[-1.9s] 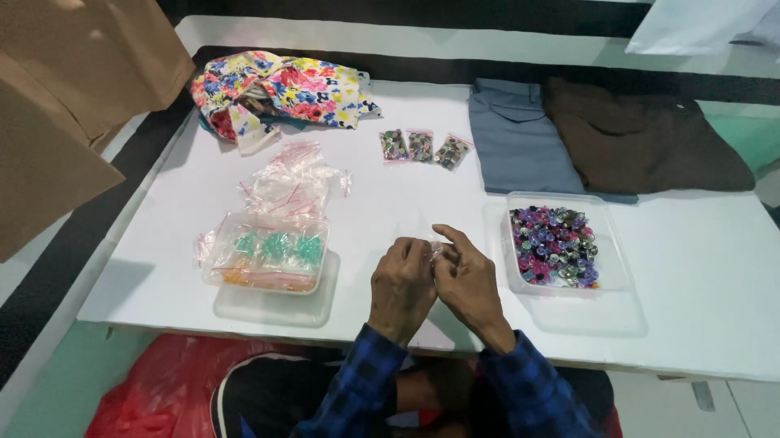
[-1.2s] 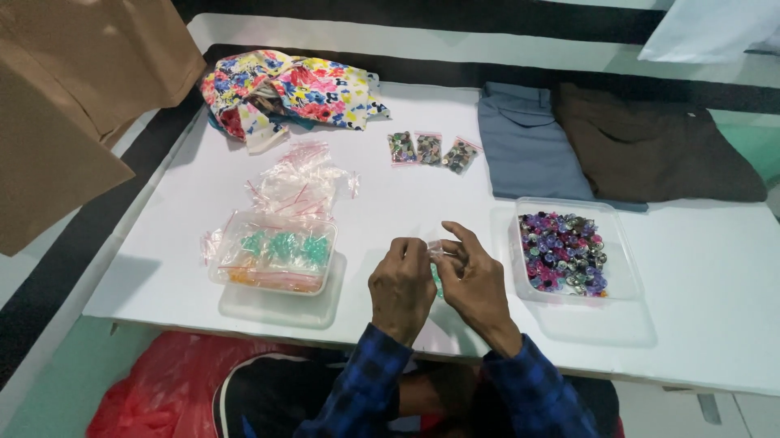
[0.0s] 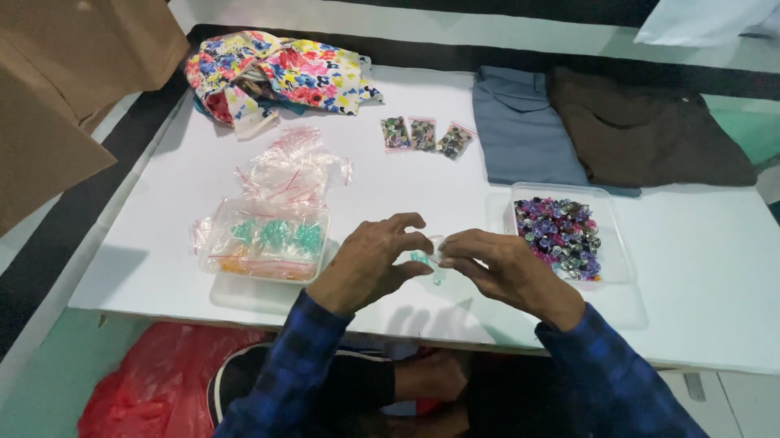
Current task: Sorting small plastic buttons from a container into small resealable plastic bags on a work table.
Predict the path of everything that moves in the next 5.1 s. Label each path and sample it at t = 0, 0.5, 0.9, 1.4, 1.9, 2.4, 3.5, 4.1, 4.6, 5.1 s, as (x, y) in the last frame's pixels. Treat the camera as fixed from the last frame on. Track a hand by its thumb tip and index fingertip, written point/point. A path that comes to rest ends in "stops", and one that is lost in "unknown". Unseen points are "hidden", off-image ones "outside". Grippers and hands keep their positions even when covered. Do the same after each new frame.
small clear resealable bag: (434, 249) (388, 253) (397, 261) (395, 261) (408, 256) (388, 261) (401, 261) (384, 257) (392, 259) (392, 260)
bunch of mint green buttons: (423, 262) (423, 262) (423, 262) (423, 262) (423, 262) (422, 262) (420, 264) (412, 262) (386, 273) (388, 274)
left hand: (426, 270)/(431, 251) (372, 255)/(374, 251) (383, 266)/(389, 244) (380, 267)/(385, 251) (396, 264)/(403, 245) (376, 265)/(382, 248) (392, 260)/(399, 242) (377, 257)/(381, 243) (385, 258)/(390, 243) (384, 259)/(390, 242)
right hand: (448, 260)/(438, 259) (442, 262)/(433, 232) (443, 270)/(441, 256) (456, 266)/(447, 255) (418, 254)/(408, 232) (432, 268)/(429, 251) (426, 250)/(417, 228) (426, 272)/(416, 254) (432, 247)/(427, 228) (412, 238)/(388, 213)

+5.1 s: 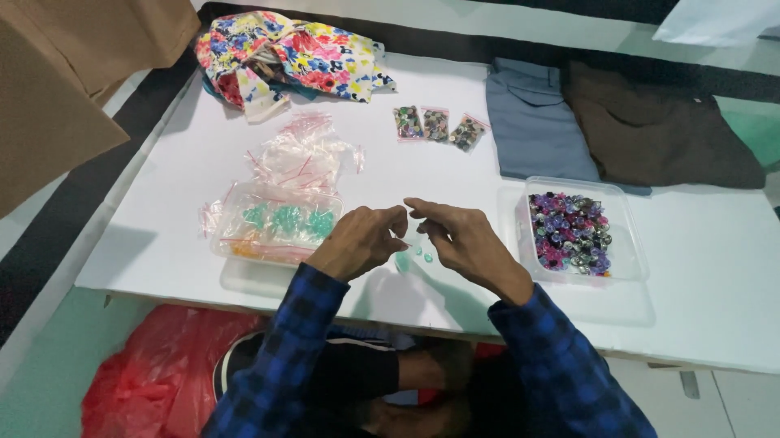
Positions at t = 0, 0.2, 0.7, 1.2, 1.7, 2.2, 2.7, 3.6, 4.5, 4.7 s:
bunch of mint green buttons: (402, 262) (390, 256) (393, 257) (408, 257) (407, 257) (419, 256) (401, 261) (408, 251) (250, 212) (252, 214)
left hand: (399, 246)/(405, 230) (384, 244)/(387, 229) (385, 242)/(386, 231) (402, 243)/(403, 228) (402, 241)/(400, 228) (418, 243)/(412, 227) (418, 245)/(403, 223) (406, 225)/(398, 224) (246, 236)/(234, 227) (243, 237)/(235, 228)
right hand: (430, 225)/(407, 199) (434, 241)/(430, 223) (432, 248)/(428, 243) (409, 212)/(407, 199) (412, 222)/(409, 203) (429, 245)/(432, 203) (433, 247)/(424, 223) (407, 260)/(402, 244) (263, 224)/(249, 210) (266, 231)/(251, 213)

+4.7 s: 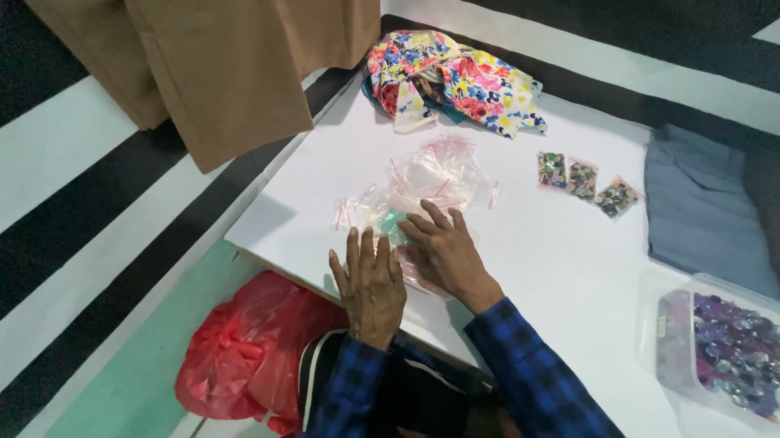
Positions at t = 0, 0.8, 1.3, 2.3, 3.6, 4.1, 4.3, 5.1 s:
bunch of mint green buttons: (392, 224) (389, 228) (394, 229) (414, 225) (417, 234) stops
left hand: (395, 250)/(386, 238) (403, 261)/(389, 244) (408, 260)/(392, 237) (462, 262)/(453, 242) (720, 345)/(738, 350) (739, 344)/(753, 341) (745, 346)/(763, 344) (707, 348)/(725, 358)
right hand: (407, 246)/(398, 225) (408, 258)/(404, 229) (408, 256)/(409, 228) (521, 255)/(522, 236) outside/(765, 342) outside/(765, 346) (773, 370)/(755, 347) (757, 381)/(740, 368)

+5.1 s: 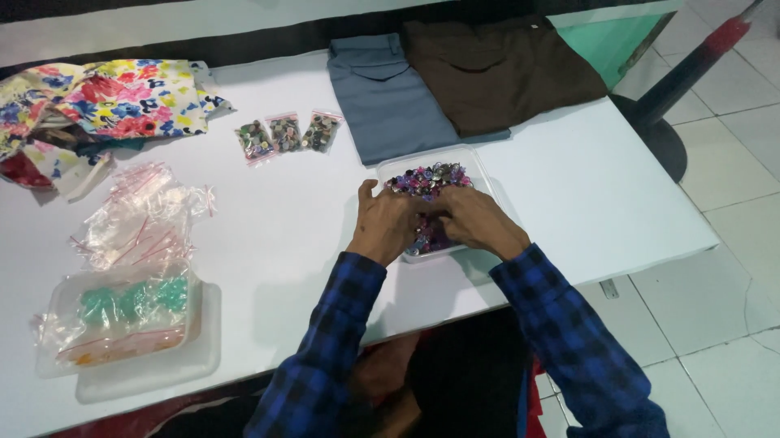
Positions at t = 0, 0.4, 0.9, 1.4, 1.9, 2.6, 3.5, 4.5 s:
left hand: (410, 217)/(425, 215) (408, 217)/(422, 213) (413, 217)/(422, 203) (422, 210)/(425, 201) (408, 220)/(416, 226) (408, 215)/(416, 212) (414, 213)/(423, 207) (413, 205)/(420, 198)
right hand: (443, 220)/(436, 216) (438, 209)/(432, 202) (437, 211)/(430, 204) (435, 208)/(429, 201) (431, 219)/(424, 211) (442, 207)/(444, 198) (452, 203)/(446, 201) (452, 193)/(434, 184)

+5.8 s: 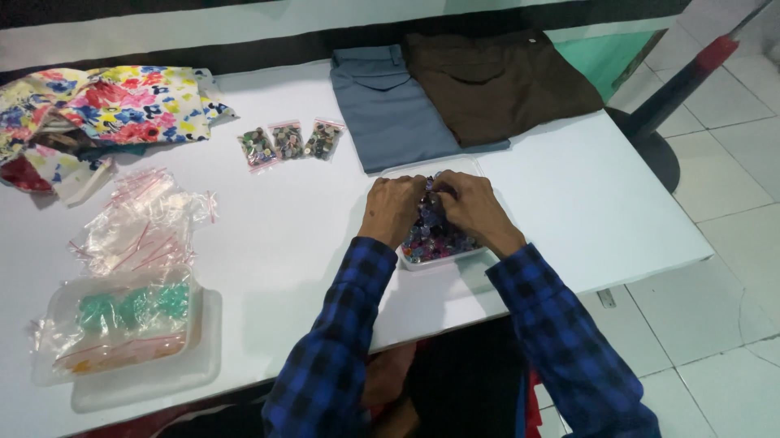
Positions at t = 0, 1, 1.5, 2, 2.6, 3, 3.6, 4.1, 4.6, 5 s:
left hand: (412, 197)/(416, 193) (288, 279)/(286, 271) (283, 284)/(283, 281) (281, 285)/(284, 278) (276, 287)/(282, 268) (270, 287)/(280, 269) (272, 285)/(277, 267) (278, 291)/(278, 266) stops
right hand: (440, 194)/(431, 185) (292, 276)/(293, 271) (290, 282)/(287, 272) (285, 286)/(280, 265) (293, 288)/(277, 262) (289, 290)/(272, 260) (280, 293)/(272, 259) (280, 294)/(273, 262) (286, 282)/(281, 251) (294, 283)/(292, 250)

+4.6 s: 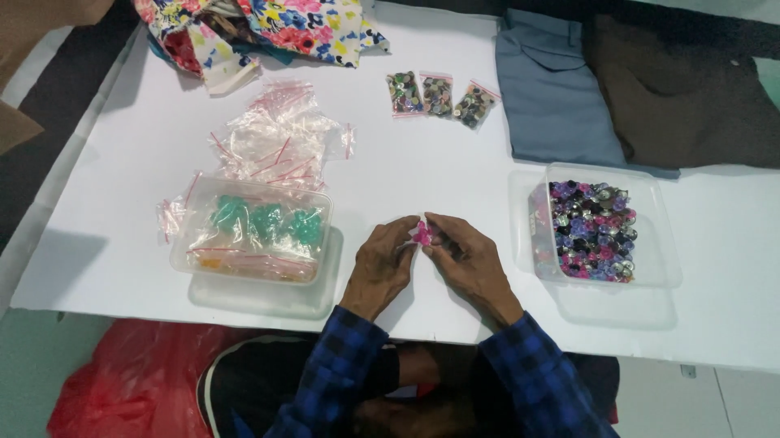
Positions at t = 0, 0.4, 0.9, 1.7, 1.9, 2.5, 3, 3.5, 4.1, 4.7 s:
left hand: (411, 246)/(418, 221) (411, 252)/(414, 224) (543, 247)/(557, 236) (560, 222)/(588, 206) (570, 218)/(594, 205) (557, 223)/(571, 220) (570, 214)/(580, 208) (561, 210)/(579, 205) (559, 213)/(561, 212) (563, 219)/(578, 210)
right hand: (426, 247)/(427, 214) (430, 251)/(436, 216) (596, 264)/(600, 247) (610, 235)/(598, 224) (622, 211)/(609, 197) (625, 233)/(611, 222) (631, 211)/(623, 203) (628, 226)/(617, 212) (628, 223)/(618, 210) (633, 221)/(626, 206)

